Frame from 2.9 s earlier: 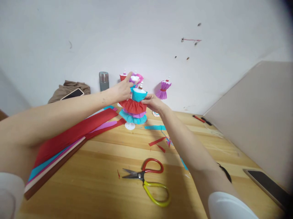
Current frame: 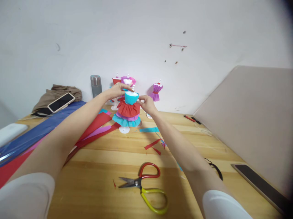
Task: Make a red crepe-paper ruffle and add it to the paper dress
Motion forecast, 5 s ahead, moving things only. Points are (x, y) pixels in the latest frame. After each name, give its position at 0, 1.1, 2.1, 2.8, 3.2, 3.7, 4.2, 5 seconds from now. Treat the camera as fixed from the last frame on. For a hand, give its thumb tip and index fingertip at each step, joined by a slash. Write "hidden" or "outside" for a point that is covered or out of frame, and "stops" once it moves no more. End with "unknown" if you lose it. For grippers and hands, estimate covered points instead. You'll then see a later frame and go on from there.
mini mannequin in tiered paper dress with turquoise bodice: (129, 109) (133, 113) (129, 115) (133, 116) (133, 116) (131, 117) (133, 113) (133, 113)
red crepe-paper ruffle: (129, 109) (131, 115) (133, 112) (140, 116) (142, 119) (138, 119) (133, 114) (135, 113)
thin white tape roll: hidden hidden (151, 107) (149, 116) (147, 118) (144, 119) (145, 117) (146, 121)
left hand: (131, 94)/(131, 92) (138, 100)/(138, 100) (135, 94)/(137, 92) (140, 93)/(140, 91) (140, 94)/(139, 95) (135, 91)/(135, 94) (137, 123)/(141, 119) (130, 121)/(137, 120)
right hand: (136, 101)/(134, 101) (143, 104)/(139, 103) (157, 111)/(151, 110) (153, 121)/(146, 119) (146, 124)/(138, 122) (144, 125)/(139, 126) (144, 122)/(139, 119) (153, 121)/(148, 107)

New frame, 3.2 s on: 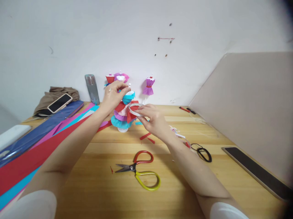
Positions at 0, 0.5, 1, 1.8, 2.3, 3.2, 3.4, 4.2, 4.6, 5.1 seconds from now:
mini mannequin in tiered paper dress with turquoise bodice: (125, 109) (123, 110) (123, 106) (123, 106) (123, 106) (127, 115) (129, 114) (126, 112) stops
red crepe-paper ruffle: (131, 111) (129, 111) (124, 107) (125, 106) (125, 106) (133, 115) (134, 116) (131, 111) (127, 112) (125, 113)
thin white tape roll: (137, 109) (135, 111) (135, 109) (136, 112) (136, 114) (117, 106) (119, 105) (116, 102) (108, 102) (104, 111)
left hand: (129, 88)/(129, 89) (123, 86)/(125, 89) (128, 115)/(131, 111) (122, 114)/(129, 112) unknown
right hand: (136, 115)/(129, 114) (135, 116)/(130, 117) (135, 114)/(130, 112) (143, 112)/(135, 99) (142, 111)/(135, 102) (144, 175)/(133, 162) (146, 171)/(136, 165) (126, 83)/(127, 90) (124, 84)/(122, 90) (121, 85)/(121, 92)

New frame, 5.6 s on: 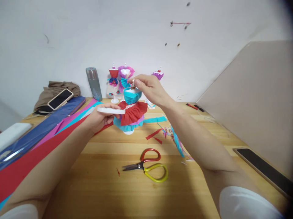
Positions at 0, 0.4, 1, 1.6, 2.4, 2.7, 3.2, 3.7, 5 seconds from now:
scissors with red and yellow handles: (141, 165) (141, 165) (142, 167) (137, 165) (126, 135) stops
left hand: (118, 110)/(120, 111) (117, 111)/(119, 110) (118, 111)/(118, 112) (118, 112)/(118, 113) (121, 113)/(120, 116) stops
right hand: (132, 79)/(128, 83) (147, 149)/(142, 149) (148, 175)/(141, 162) (147, 170)/(128, 165) (125, 136)/(116, 140) (125, 136)/(118, 140) (125, 137)/(118, 139) (125, 135)/(117, 140) (124, 135)/(121, 145)

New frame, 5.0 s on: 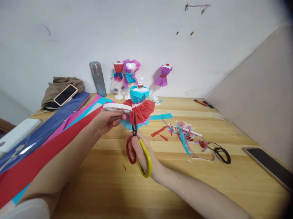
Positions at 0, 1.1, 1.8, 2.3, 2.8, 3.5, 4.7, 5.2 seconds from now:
scissors with red and yellow handles: (135, 133) (134, 131) (133, 128) (133, 128) (134, 128) (126, 140) (127, 160) (127, 160)
thin white tape roll: (117, 108) (116, 106) (117, 108) (116, 106) (112, 105) (106, 103) (126, 133) (127, 133)
small red paper scrap: hidden hidden hidden hidden hidden hidden (147, 134) (146, 142)
right hand: (133, 135)/(129, 143) (134, 131)/(126, 140) (132, 128)/(127, 139) (131, 128)/(128, 138) (134, 129)/(125, 138) (118, 145)/(119, 150) (146, 139)/(151, 140) (151, 139)/(155, 144)

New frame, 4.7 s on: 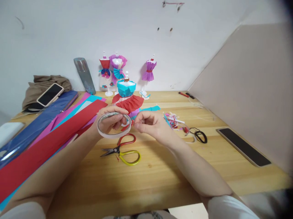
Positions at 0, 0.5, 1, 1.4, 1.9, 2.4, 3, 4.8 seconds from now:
thin white tape roll: (114, 125) (115, 124) (116, 125) (117, 125) (118, 125) (120, 127) (116, 133) (95, 139)
small red paper scrap: (133, 123) (133, 130) (156, 114) hidden hidden hidden hidden hidden
small red paper scrap: hidden hidden hidden (133, 128) (134, 128) (135, 129) (165, 113) hidden
right hand: (131, 127)/(136, 128) (137, 127)/(141, 132) (160, 111)/(157, 117) (162, 119)/(163, 121) (136, 137)/(139, 134) (131, 130)/(138, 135) (166, 110)/(163, 116) (134, 129)/(133, 131)

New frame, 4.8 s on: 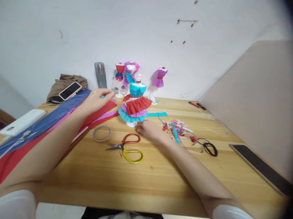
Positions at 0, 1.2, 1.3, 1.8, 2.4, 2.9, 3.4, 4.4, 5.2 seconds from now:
mini mannequin in tiered paper dress with turquoise bodice: (136, 103) hidden hidden (128, 107) (127, 107) stops
red crepe-paper ruffle: (137, 105) hidden hidden (126, 109) stops
right hand: (139, 130)/(138, 132) (145, 110)/(146, 112) (143, 109)/(144, 111) (134, 113)/(135, 110) (138, 109)/(136, 110) (139, 109)/(136, 109) (140, 108)/(137, 109) (138, 107)/(137, 109) (143, 107)/(141, 110)

